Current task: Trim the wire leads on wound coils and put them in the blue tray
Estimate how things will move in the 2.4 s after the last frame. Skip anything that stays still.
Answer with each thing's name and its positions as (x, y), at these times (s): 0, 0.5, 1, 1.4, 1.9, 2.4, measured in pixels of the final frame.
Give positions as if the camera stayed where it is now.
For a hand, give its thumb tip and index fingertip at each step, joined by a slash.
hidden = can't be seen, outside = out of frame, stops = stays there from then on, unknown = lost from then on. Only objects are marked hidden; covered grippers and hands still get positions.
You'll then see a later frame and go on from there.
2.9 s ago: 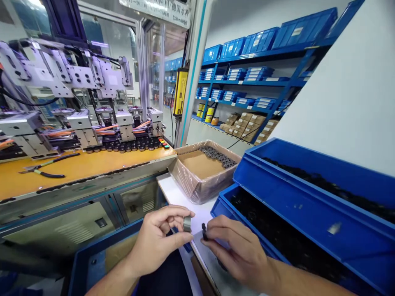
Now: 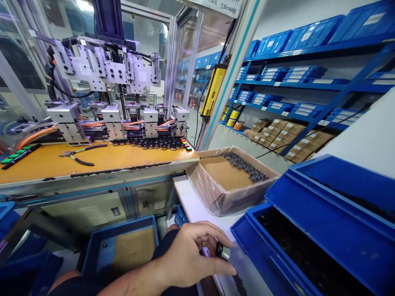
silver metal stator core: (225, 252) (218, 240) (239, 255) (244, 261) (255, 265) (250, 260)
black plastic end cap: (219, 249) (213, 239) (234, 253) (238, 258) hidden hidden
black plastic end cap: hidden (256, 248) (251, 260) (251, 267) (260, 265) (252, 254)
left hand: (245, 281)/(233, 248) (238, 268)/(227, 237) (253, 285)/(250, 247) (255, 290)/(259, 254) (266, 288)/(261, 254) (260, 275)/(255, 246)

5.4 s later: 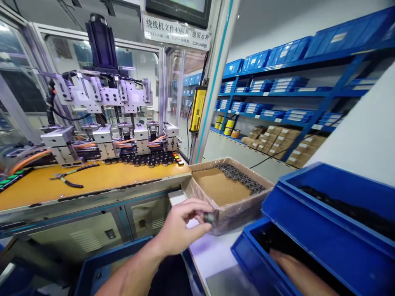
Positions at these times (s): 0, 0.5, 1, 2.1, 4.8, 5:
silver metal stator core: (209, 218) (189, 276) outside outside (201, 273) (212, 291)
black plastic end cap: hidden outside outside outside (196, 271) (206, 288)
left hand: (213, 226)/(215, 213) outside/(195, 270) outside/(241, 291) outside/(236, 284) outside/(210, 268) outside/(221, 280)
right hand: (279, 262)/(268, 261) outside outside outside/(236, 293) unknown

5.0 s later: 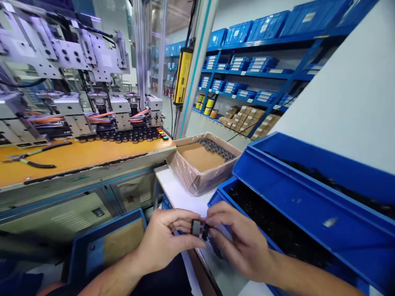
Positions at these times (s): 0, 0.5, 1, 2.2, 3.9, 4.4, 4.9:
silver metal stator core: (196, 228) (202, 224) (214, 225) (215, 222) hidden hidden hidden
black plastic end cap: (205, 232) (208, 225) (215, 220) (214, 216) hidden hidden hidden
left hand: (207, 247)/(203, 219) (212, 244)/(208, 215) (219, 239)/(215, 214) (205, 218)/(208, 203) unknown
right hand: (215, 227)/(207, 225) (216, 232)/(210, 222) (225, 232)/(217, 221) (219, 221)/(212, 214) unknown

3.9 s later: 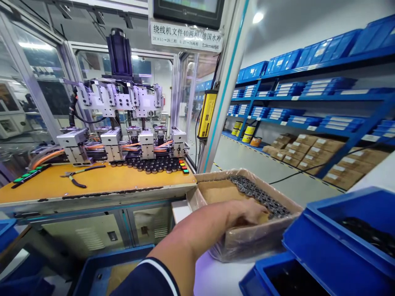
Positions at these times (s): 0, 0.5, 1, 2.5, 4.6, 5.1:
silver metal stator core: hidden hidden (216, 233) outside hidden hidden

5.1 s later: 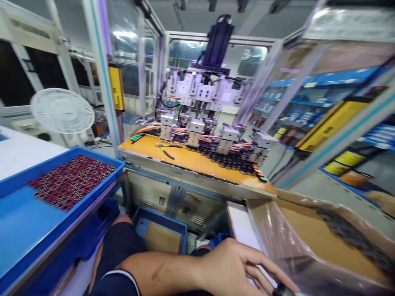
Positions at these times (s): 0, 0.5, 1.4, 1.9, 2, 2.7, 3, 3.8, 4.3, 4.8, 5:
silver metal stator core: hidden (176, 249) (163, 149) (171, 86) (173, 82) (187, 90) (187, 92) (197, 131) hidden hidden hidden
black plastic end cap: hidden (171, 247) (161, 149) (168, 86) (171, 81) hidden hidden hidden hidden hidden hidden
black plastic end cap: hidden (191, 257) (166, 151) (174, 87) (177, 82) (188, 90) (188, 91) (198, 131) hidden hidden hidden

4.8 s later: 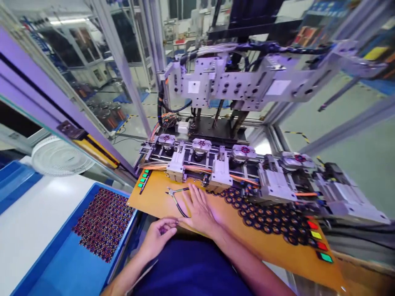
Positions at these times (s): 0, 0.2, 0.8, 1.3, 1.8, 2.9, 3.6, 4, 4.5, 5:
diagonal cutters with black and yellow handles: (178, 197) (178, 197) (167, 209) (179, 206) (209, 146) (175, 132) (184, 121) (220, 136) (217, 136) hidden
left hand: (179, 229)/(178, 224) (175, 229)/(176, 224) (166, 213)/(177, 207) (171, 211)/(185, 205) (169, 201)/(171, 201) stops
right hand: (178, 216)/(182, 192) (183, 209)/(184, 194) (175, 223)/(171, 208) (190, 210)/(169, 215) (209, 144)/(200, 145) (164, 134)/(170, 136) (175, 122)/(181, 130) (210, 136)/(216, 144) (204, 140)/(214, 141) unknown

